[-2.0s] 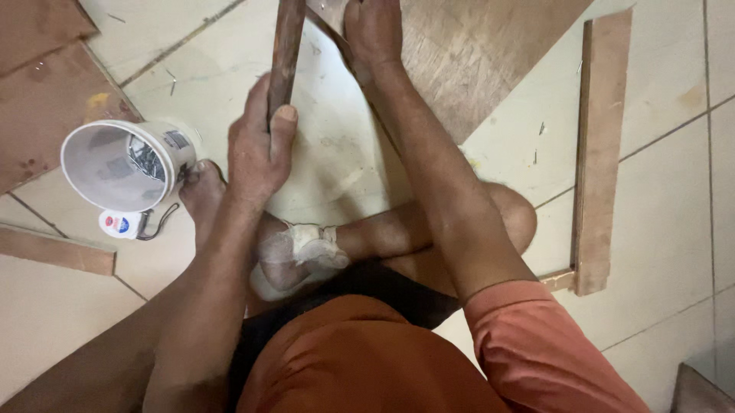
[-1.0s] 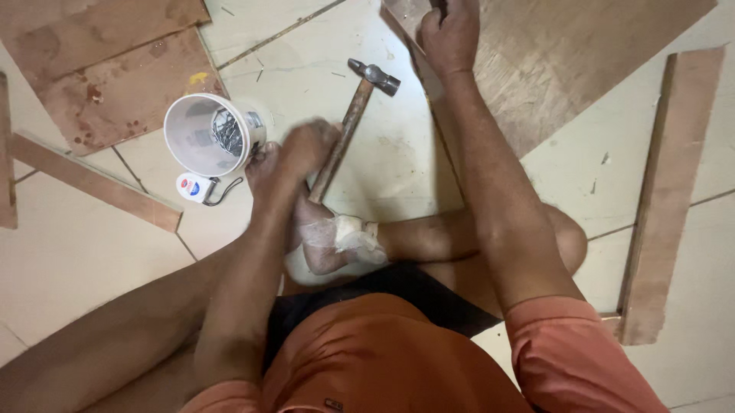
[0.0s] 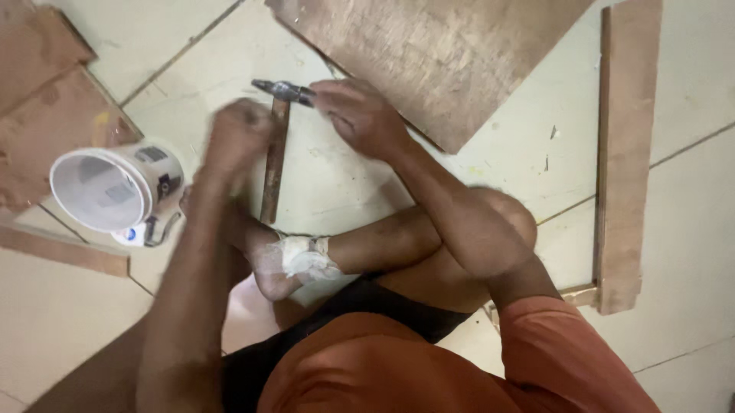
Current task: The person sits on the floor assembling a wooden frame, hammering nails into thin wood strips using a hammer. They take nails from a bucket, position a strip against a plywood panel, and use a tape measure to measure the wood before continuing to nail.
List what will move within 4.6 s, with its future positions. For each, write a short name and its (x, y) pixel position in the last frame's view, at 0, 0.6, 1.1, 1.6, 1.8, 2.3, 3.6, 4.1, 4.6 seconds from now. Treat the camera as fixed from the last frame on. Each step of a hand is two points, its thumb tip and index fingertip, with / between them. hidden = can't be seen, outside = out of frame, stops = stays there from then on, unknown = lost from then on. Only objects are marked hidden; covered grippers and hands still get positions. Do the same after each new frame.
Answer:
hammer with wooden handle: (277, 149) (277, 149) (277, 149) (277, 149) (277, 149) (277, 149) (327, 118) (315, 104) (324, 116)
small steel nail: hidden (314, 118) (366, 59) (358, 65) stops
left hand: (263, 116)/(262, 119) (315, 118)/(317, 119) (339, 81)/(331, 63) (347, 85)/(329, 63) (348, 87)/(330, 63) (349, 86)/(330, 62) (333, 175)/(313, 127) (324, 167)/(297, 124) (322, 168)/(305, 130)
right hand: (330, 109)/(313, 97) (324, 116)/(312, 105) (364, 63)/(364, 26) (364, 66)/(358, 37) (362, 66)/(357, 36) (360, 65)/(356, 38) (362, 64)/(360, 31) (373, 67)/(366, 23) (395, 59)/(380, 16)

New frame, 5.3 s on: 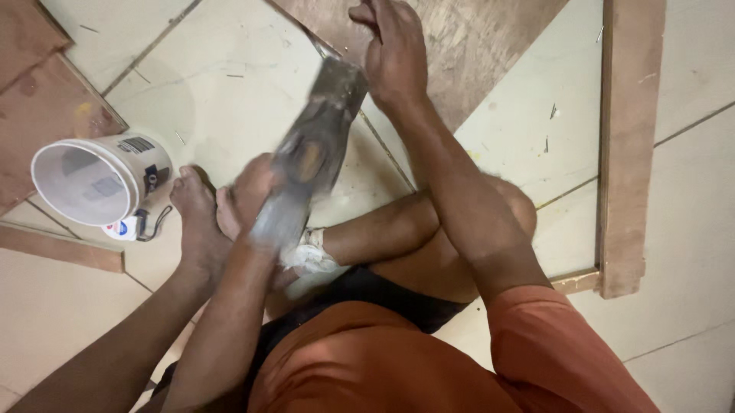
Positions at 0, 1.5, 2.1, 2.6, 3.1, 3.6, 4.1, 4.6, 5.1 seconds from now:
hammer with wooden handle: (301, 166) (273, 152) stops
large plywood panel: (465, 44) (465, 44) (465, 44) (465, 44) (465, 44) (445, 19) (452, 15) (450, 25) (451, 22)
small steel nail: (234, 76) (234, 76) (281, 89) (318, 99) (387, 36) (363, 33) (359, 37) hidden hidden
left hand: (308, 150)/(289, 111) (223, 77)/(215, 68) (235, 82)/(233, 88) (319, 110)/(312, 113) (400, 99)/(396, 105) (347, 63)/(339, 59) (354, 49)/(349, 41) (319, 28)/(316, 37) (322, 29)/(321, 38)
right hand: (386, 38)/outside (338, 40)/(335, 24) (346, 52)/(343, 38) (321, 106)/(318, 93) (390, 33)/(383, 10) (365, 33)/(361, 5) (366, 39)/outside (353, 49)/outside (350, 47)/outside

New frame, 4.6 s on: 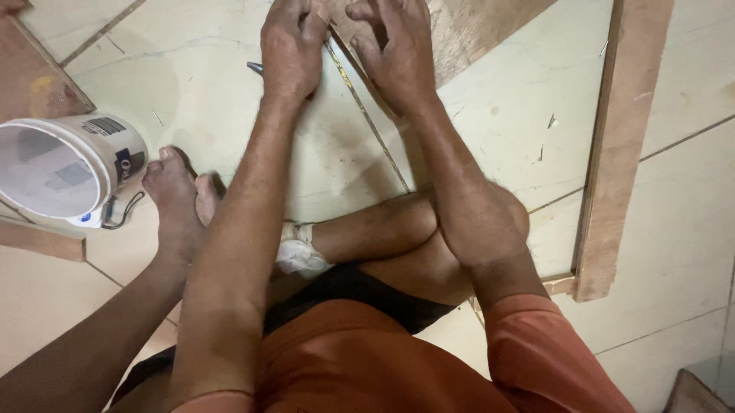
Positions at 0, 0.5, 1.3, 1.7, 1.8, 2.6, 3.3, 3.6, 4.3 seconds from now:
hammer with wooden handle: (257, 69) (257, 69) (257, 69) (257, 69) (257, 69) (281, 139) (310, 75) (314, 70) (305, 70)
thin wood strip: (356, 67) (359, 61) outside (320, 7) stops
left hand: (321, 12)/(316, 20) (324, 12)/(322, 22) (333, 19)/(330, 17) (333, 46)/(311, 18) (328, 54)/(309, 24) (297, 165)/(287, 142) (310, 135)/(288, 92) (315, 141)/(292, 90) (301, 127)/(278, 88)
right hand: (356, 38)/outside (352, 36)/outside (347, 21)/outside (342, 21)/outside (345, 23)/outside (351, 23)/outside (346, 22)/outside (350, 18)/outside (382, 36)/outside

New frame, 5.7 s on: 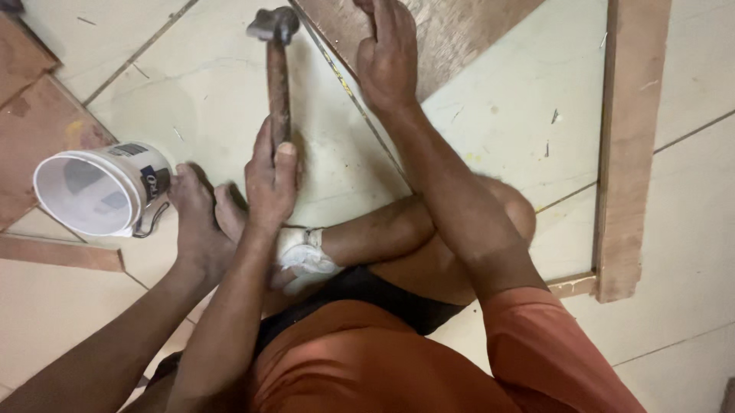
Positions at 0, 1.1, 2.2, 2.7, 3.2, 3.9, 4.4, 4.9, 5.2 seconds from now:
hammer with wooden handle: (278, 92) (260, 150) stops
small steel nail: (178, 133) hidden (284, 137) (326, 111) (374, 82) (352, 73) stops
left hand: (289, 143)/(274, 119) (152, 122)/(146, 137) (292, 144)/(297, 147) (301, 138)/(308, 141) (375, 92)/(353, 60) (370, 92)/(350, 61) (365, 88)/(346, 56) (364, 86)/(344, 54) (345, 109)/(327, 69)
right hand: (380, 41)/outside (347, 41)/(335, 17) (298, 143)/(273, 128) (327, 126)/(321, 125) (399, 74)/(394, 58) (374, 63)/(371, 54) (376, 60)/(377, 26) (372, 58)/(372, 26) (372, 58)/(371, 28)

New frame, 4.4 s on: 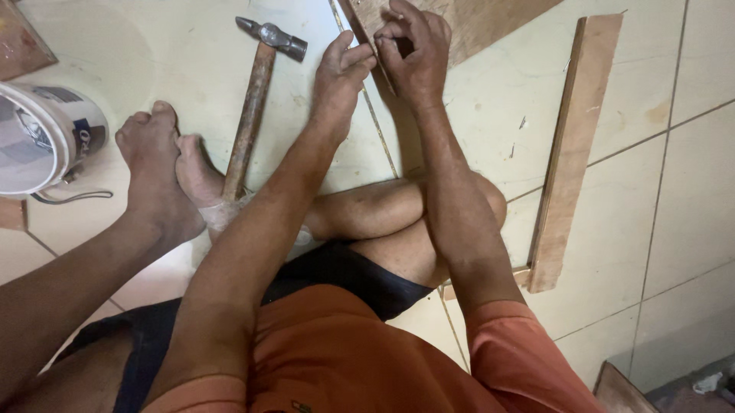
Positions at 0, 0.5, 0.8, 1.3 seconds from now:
hammer with wooden handle: (253, 109) (253, 109) (253, 109) (285, 106)
left hand: (365, 62)/(347, 28) (364, 60)/(346, 25) (343, 79)/(331, 34) (295, 127)/(281, 100)

